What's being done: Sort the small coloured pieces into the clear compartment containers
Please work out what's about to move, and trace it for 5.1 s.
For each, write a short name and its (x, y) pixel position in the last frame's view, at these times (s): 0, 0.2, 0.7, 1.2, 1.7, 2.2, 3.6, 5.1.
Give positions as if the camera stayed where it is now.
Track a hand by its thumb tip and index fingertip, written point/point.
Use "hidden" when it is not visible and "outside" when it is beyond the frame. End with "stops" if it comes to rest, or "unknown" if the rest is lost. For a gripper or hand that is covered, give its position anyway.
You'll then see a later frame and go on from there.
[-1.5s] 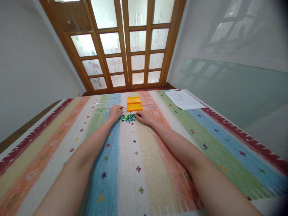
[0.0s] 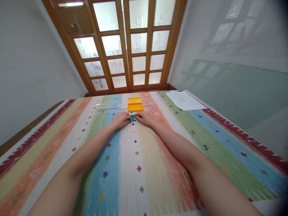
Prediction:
small yellow piece: (130, 120) (129, 120) (123, 110) (121, 108) hidden hidden hidden hidden
small yellow piece: hidden hidden hidden hidden hidden hidden (137, 118) (132, 112)
left hand: (130, 121)/(131, 122) (130, 120)/(131, 120) (123, 111)/(123, 110) (121, 107)/(121, 107) (124, 110)/(126, 109) (136, 118)/(137, 117) (136, 120)/(138, 120) (132, 114)/(132, 114)

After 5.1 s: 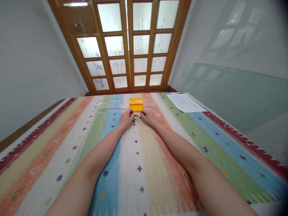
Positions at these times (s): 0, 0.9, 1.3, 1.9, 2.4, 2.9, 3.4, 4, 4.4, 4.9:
small yellow piece: hidden hidden hidden (134, 118) (135, 118) (133, 114) (126, 109) hidden hidden hidden
left hand: (133, 114)/(134, 114) (121, 112)/(123, 107) (130, 115)/(132, 115) (133, 119)/(135, 119) (134, 119)/(136, 120) (133, 115)/(134, 115) (125, 111)/(126, 110) (124, 111)/(125, 108) (126, 112)/(129, 111) (129, 114)/(132, 114)
right hand: (141, 113)/(141, 115) (141, 115)/(140, 116) (140, 115)/(140, 116) (140, 115)/(140, 117) (140, 115)/(140, 116) (140, 115)/(140, 116) (140, 115)/(140, 117) (138, 120)/(135, 120) stops

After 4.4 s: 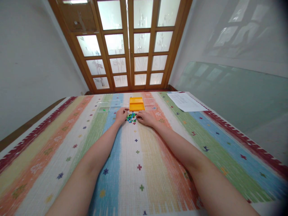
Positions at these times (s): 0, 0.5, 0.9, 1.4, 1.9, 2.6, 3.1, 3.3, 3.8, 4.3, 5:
small yellow piece: hidden hidden hidden hidden (134, 123) (131, 113) (123, 108) hidden hidden hidden hidden
left hand: (126, 111)/(129, 110) (129, 113)/(132, 113) (129, 113)/(132, 113) (129, 113)/(132, 113) (130, 125)/(133, 125) (131, 116)/(131, 116) (122, 108)/(123, 106) (123, 111)/(124, 106) (123, 113)/(127, 111) (129, 120)/(132, 120) (131, 120)/(132, 120)

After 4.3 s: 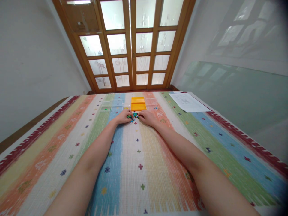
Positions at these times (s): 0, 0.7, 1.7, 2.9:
small yellow piece: hidden (134, 118) (127, 111) (127, 109)
left hand: (131, 120)/(134, 120) (133, 120)/(134, 119) (127, 112)/(128, 112) (126, 110)/(127, 107)
right hand: (139, 116)/(138, 118) (138, 118)/(137, 117) (137, 119)/(134, 119) (135, 119)/(132, 115)

